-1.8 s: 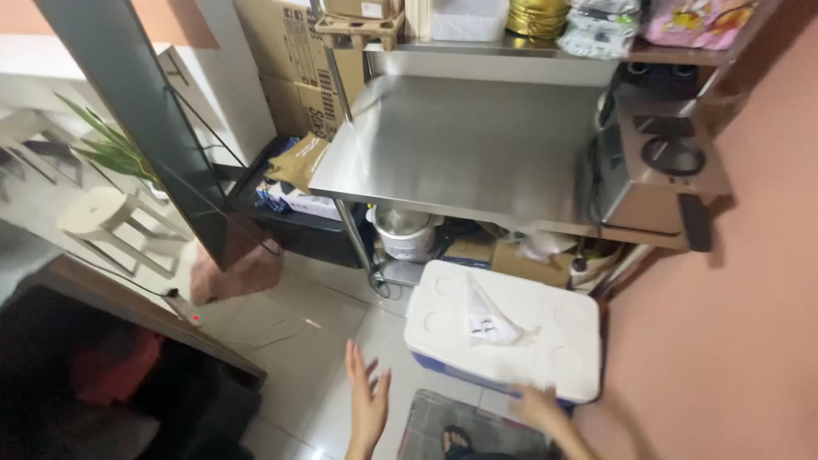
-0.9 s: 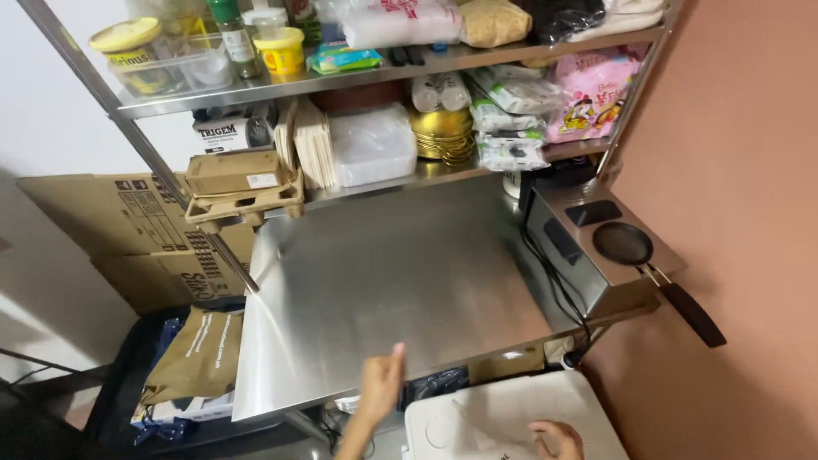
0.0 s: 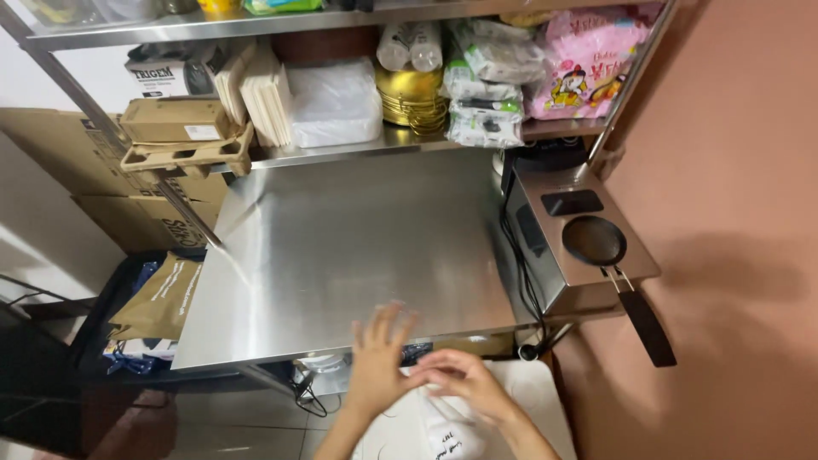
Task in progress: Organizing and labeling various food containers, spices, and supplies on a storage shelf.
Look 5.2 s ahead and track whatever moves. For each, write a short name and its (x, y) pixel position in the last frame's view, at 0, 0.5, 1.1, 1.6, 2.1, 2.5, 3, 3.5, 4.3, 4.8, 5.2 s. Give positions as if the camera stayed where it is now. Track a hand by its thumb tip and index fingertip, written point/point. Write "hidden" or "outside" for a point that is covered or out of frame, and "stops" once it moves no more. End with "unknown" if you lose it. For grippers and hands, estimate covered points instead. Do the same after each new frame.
TRIGEM plastic bag of sauce cups: outside outside outside outside outside outside outside outside (237, 98) (212, 108) (205, 114)
left hand: (435, 372)/(422, 313) (338, 342)/(341, 289) (126, 255)/(129, 229) (110, 234)/(105, 208) (88, 141)/(81, 108) (123, 72)/(114, 37) (118, 101)/(114, 69) (145, 88)/(147, 61) (89, 38)/outside (79, 20)/outside (77, 27)/(68, 18)
right hand: (430, 377)/(420, 355) (456, 314)/(447, 336) (262, 243)/(257, 248) (243, 203)/(245, 196) (278, 14)/outside outside outside outside (193, 101)/(196, 7) (161, 88)/(163, 13) (166, 104)/(147, 25)

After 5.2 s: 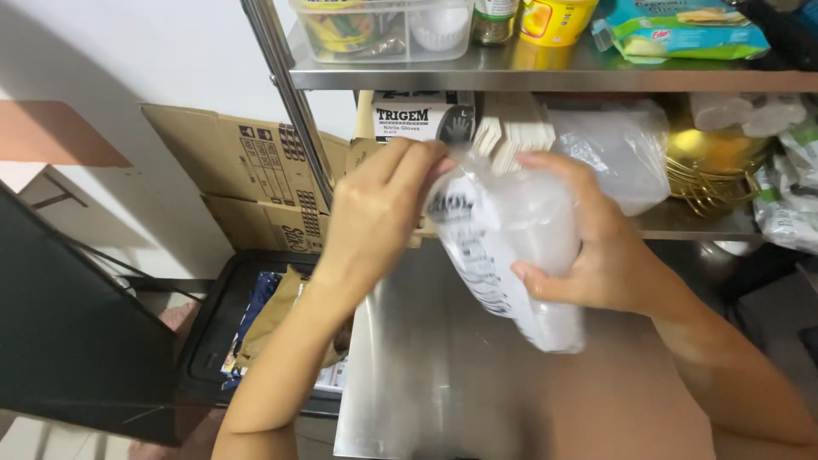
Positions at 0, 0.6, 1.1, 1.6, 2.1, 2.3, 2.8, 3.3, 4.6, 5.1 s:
TRIGEM plastic bag of sauce cups: (511, 249) (460, 273) (404, 271) (396, 278) (411, 307) (418, 320) (415, 326) (421, 327) (421, 329) (410, 326)
left hand: (449, 166)/(438, 151) (391, 159)/(408, 167) (410, 315)/(381, 267) (394, 309)/(338, 262) (414, 341)/(381, 309) (422, 353)/(392, 321) (412, 311)/(403, 314) (405, 314)/(394, 313) (402, 341)/(417, 278) (390, 305)/(404, 296)
right hand: (522, 271)/(533, 157) (505, 293)/(490, 176) (443, 284)/(430, 195) (453, 302)/(454, 301) (438, 302)/(410, 271) (445, 318)/(439, 308) (446, 338)/(431, 329) (453, 335)/(447, 332) unknown

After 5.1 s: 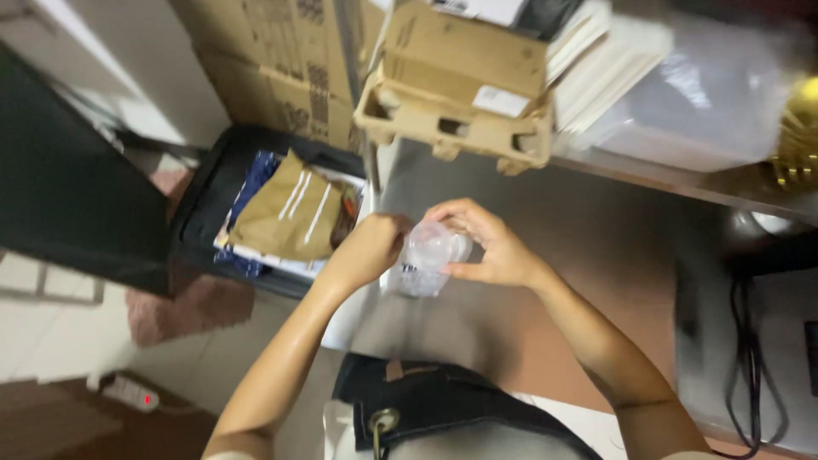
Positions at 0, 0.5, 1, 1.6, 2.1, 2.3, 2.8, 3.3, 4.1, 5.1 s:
small clear cup with hinged lid: (436, 244) (446, 238) (467, 229) (451, 242) (458, 237) (459, 235) (455, 232) (440, 233) (457, 245) (495, 257)
left hand: (398, 240)/(415, 233) (409, 246)/(422, 225) (403, 269)/(416, 246) (451, 254)/(447, 224) (459, 244)/(446, 241) (454, 239)/(447, 233) (444, 227)/(440, 224) (406, 204)/(404, 208) (414, 274)/(400, 270) (407, 277)/(418, 243)
right hand: (446, 271)/(438, 219) (449, 262)/(454, 216) (465, 254)/(481, 217) (455, 265)/(469, 212) (449, 257)/(452, 214) (450, 253)/(454, 210) (446, 247)/(454, 205) (444, 261)/(454, 217) (454, 271)/(469, 222) (464, 274)/(474, 241)

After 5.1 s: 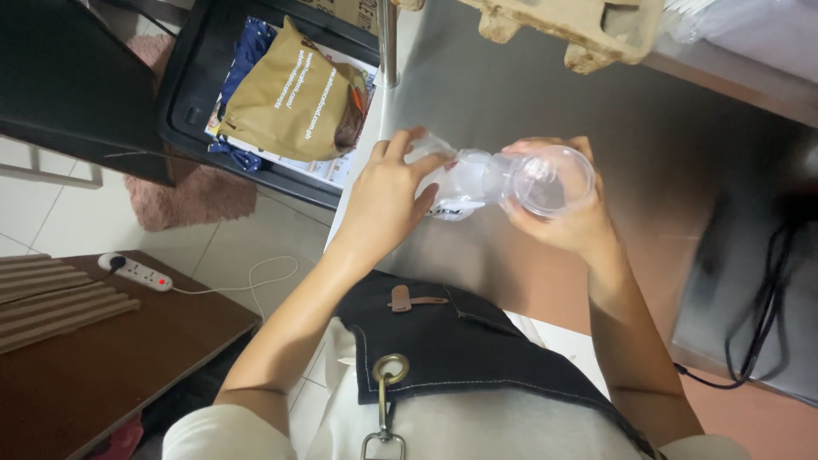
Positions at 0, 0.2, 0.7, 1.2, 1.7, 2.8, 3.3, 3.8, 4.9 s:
TRIGEM plastic bag of sauce cups: (458, 188) (447, 186) (449, 191) (456, 189) (457, 187) (430, 201) (427, 204) (435, 193) (455, 195)
small clear cup with hinged lid: (547, 180) (527, 197) (473, 180) hidden hidden hidden hidden hidden hidden
left hand: (429, 194)/(448, 153) (419, 188)/(460, 146) (413, 181)/(447, 165) (448, 200)/(447, 161) (443, 199)/(450, 159) (403, 187)/(437, 138) (417, 175)/(441, 135) (424, 206)/(426, 153) (427, 188)/(434, 169)
right hand: (501, 197)/(525, 157) (482, 206)/(495, 162) (489, 207)/(467, 161) (480, 212)/(475, 161) (482, 213)/(478, 171) (459, 204)/(439, 174) (458, 202)/(435, 185) (481, 209)/(467, 172) (488, 204)/(506, 169)

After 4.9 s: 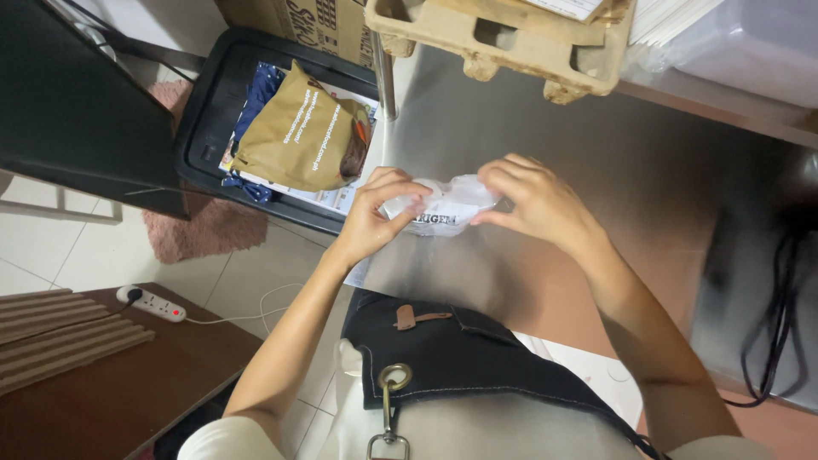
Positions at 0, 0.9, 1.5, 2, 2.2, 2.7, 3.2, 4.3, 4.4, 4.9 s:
TRIGEM plastic bag of sauce cups: (441, 208) (445, 212) (457, 208) (470, 198) (469, 195) (466, 202) (466, 199) (456, 205) (454, 205) (435, 205)
left hand: (420, 211)/(426, 193) (411, 220)/(427, 219) (464, 207)/(464, 183) (463, 201)/(467, 175) (464, 197)/(467, 173) (457, 217)/(467, 181) (449, 210)/(468, 164) (447, 236)/(461, 173) (441, 235)/(453, 171) (417, 225)/(427, 188)
right hand: (476, 223)/(491, 192) (486, 203)/(468, 202) (490, 201)/(471, 197) (446, 250)/(441, 234) (439, 238)/(434, 231) (440, 228)/(436, 229) (441, 217)/(441, 235) (454, 220)/(468, 170) (456, 218)/(468, 181) (461, 210)/(463, 199)

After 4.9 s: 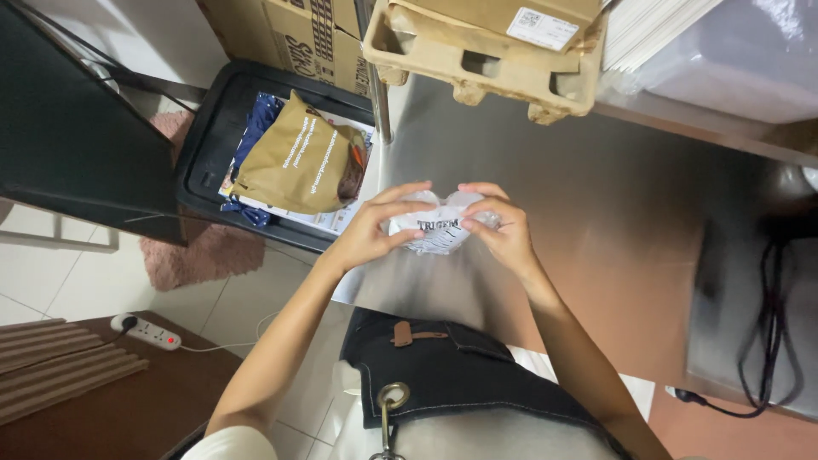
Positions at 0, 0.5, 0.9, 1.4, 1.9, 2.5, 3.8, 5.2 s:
TRIGEM plastic bag of sauce cups: (437, 222) (411, 261) (314, 459) outside outside outside outside outside
left hand: (421, 241)/(431, 206) (397, 255)/(386, 211) outside/(255, 425) outside outside outside outside outside
right hand: (461, 228)/(463, 217) (447, 245)/(451, 219) (324, 399)/(291, 347) outside outside outside outside outside

